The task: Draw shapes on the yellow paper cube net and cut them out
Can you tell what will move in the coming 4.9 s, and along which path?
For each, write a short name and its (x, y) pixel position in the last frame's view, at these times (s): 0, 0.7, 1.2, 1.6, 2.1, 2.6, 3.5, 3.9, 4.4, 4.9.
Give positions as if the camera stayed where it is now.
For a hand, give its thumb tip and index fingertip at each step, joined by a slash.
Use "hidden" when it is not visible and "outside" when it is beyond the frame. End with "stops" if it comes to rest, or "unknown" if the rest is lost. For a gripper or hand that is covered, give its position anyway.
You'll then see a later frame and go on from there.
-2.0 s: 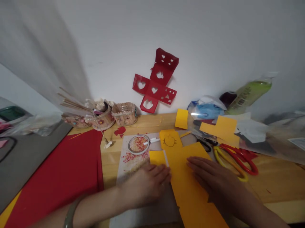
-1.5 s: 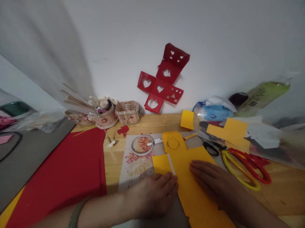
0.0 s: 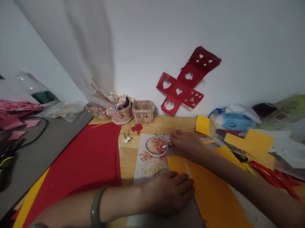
yellow paper cube net: (206, 184) (206, 184) (206, 184) (201, 177) (206, 179) (203, 177) (198, 172) stops
white marker pen: hidden hidden (183, 128) (217, 169) (215, 162) (213, 145) (234, 150) (247, 143) (241, 133) (239, 137)
red paper cube net with cutouts: (183, 85) (183, 85) (183, 85) (183, 85) (183, 85) (183, 85) (183, 85) (183, 85) (185, 85) (190, 90)
left hand: (186, 199)/(193, 189) (186, 198)/(192, 190) (187, 198)/(193, 189) (184, 187)/(189, 183) (171, 174)/(182, 153) (166, 153)/(175, 144) (173, 149)/(170, 150) (173, 131)/(171, 128) (173, 89)/(171, 90) (174, 90)/(171, 90)
right hand: (173, 146)/(173, 143) (169, 146)/(165, 139) (185, 127)/(178, 125) (210, 152)/(220, 169) (209, 157)/(211, 165) (223, 157)/(202, 145) (228, 150)/(219, 144) (236, 147)/(228, 142) (229, 138)/(224, 132) (228, 140)/(223, 135)

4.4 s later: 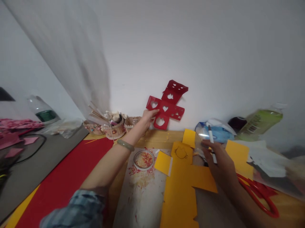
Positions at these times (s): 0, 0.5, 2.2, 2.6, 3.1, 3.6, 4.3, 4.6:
yellow paper cube net: (180, 186) (180, 186) hidden (181, 189) (181, 189) (184, 192) (188, 197) (186, 193)
white marker pen: (212, 144) (212, 148) (220, 153) (199, 163) (211, 164) (212, 158) (209, 166) (197, 165)
red paper cube net with cutouts: (168, 104) (171, 108) (161, 132) stops
right hand: (204, 149)/(200, 144) (204, 151)/(201, 146) (211, 149)/(205, 149) (201, 155)/(193, 161) (205, 150)/(207, 164) (208, 148)/(204, 155) (185, 163)/(194, 173) (177, 166)/(185, 172)

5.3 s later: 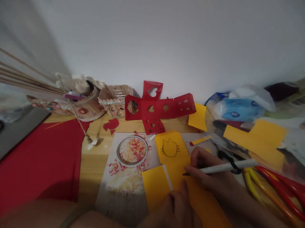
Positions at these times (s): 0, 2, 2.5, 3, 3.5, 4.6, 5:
white marker pen: (220, 168) (226, 181) (225, 181) (226, 181) (226, 181) (225, 184) (225, 181)
right hand: (185, 163)/(197, 171) (186, 167)/(199, 179) (187, 167)/(199, 181) (187, 167)/(202, 181) stops

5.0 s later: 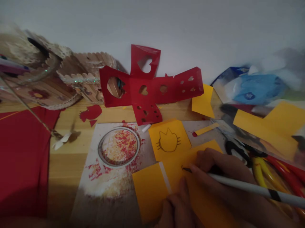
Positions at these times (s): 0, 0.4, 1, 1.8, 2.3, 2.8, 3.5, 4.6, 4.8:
white marker pen: (243, 186) (241, 186) (241, 187) (242, 185) (250, 183) (248, 185) (252, 186) (264, 191) (262, 193)
left hand: (189, 199)/(184, 207) (183, 201)/(177, 207) (179, 201)/(175, 208) (190, 199)/(182, 207) (191, 202)/(179, 206) (191, 209)/(184, 208) (186, 201)/(181, 208) (193, 218)/(186, 203) outside/(188, 202)
right hand: (191, 163)/(209, 180) (189, 162)/(205, 178) (191, 160)/(207, 177) (191, 159)/(205, 175) (198, 158)/(213, 174) (198, 160)/(209, 174) (198, 160)/(212, 175) (200, 161)/(217, 174) (200, 164)/(213, 178)

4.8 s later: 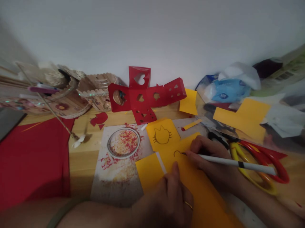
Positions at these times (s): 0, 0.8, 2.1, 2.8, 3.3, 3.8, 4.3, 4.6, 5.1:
white marker pen: (227, 162) (225, 162) (226, 169) (227, 168) (225, 171) (218, 150) (212, 163) stops
left hand: (187, 196)/(180, 179) (184, 195)/(180, 181) (185, 196)/(180, 179) (184, 198)/(183, 178) (182, 198)/(183, 179) (183, 195)/(181, 177) (182, 192)/(182, 177) stops
right hand: (187, 150)/(197, 159) (187, 153)/(198, 161) (188, 161)/(200, 169) (190, 162)/(201, 169) (185, 165)/(198, 172) (179, 149)/(193, 151) (178, 155)/(186, 161) stops

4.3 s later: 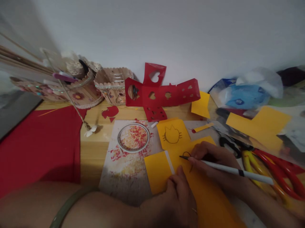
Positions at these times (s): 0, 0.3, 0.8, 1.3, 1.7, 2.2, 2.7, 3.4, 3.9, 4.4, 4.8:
white marker pen: (225, 168) (224, 169) (224, 170) (229, 171) (233, 172) (231, 171) (222, 171) (222, 170) (222, 171) (226, 172) (228, 172)
left hand: (191, 194)/(191, 179) (187, 193)/(188, 177) (189, 194)/(186, 178) (188, 193)/(187, 178) (188, 194)/(187, 179) (190, 194)/(187, 179) (190, 194)/(187, 179) (188, 194)/(187, 178) (188, 194)/(187, 178) (187, 196)/(186, 179) (185, 201)/(184, 181)
right hand: (188, 156)/(197, 164) (188, 156)/(197, 164) (187, 158)/(198, 166) (191, 157)/(202, 165) (194, 157)/(207, 166) (193, 156)/(205, 166) (188, 159)/(196, 166) (185, 158)/(194, 165) (185, 160)/(194, 167) (187, 161)/(197, 169) (188, 163)/(200, 170)

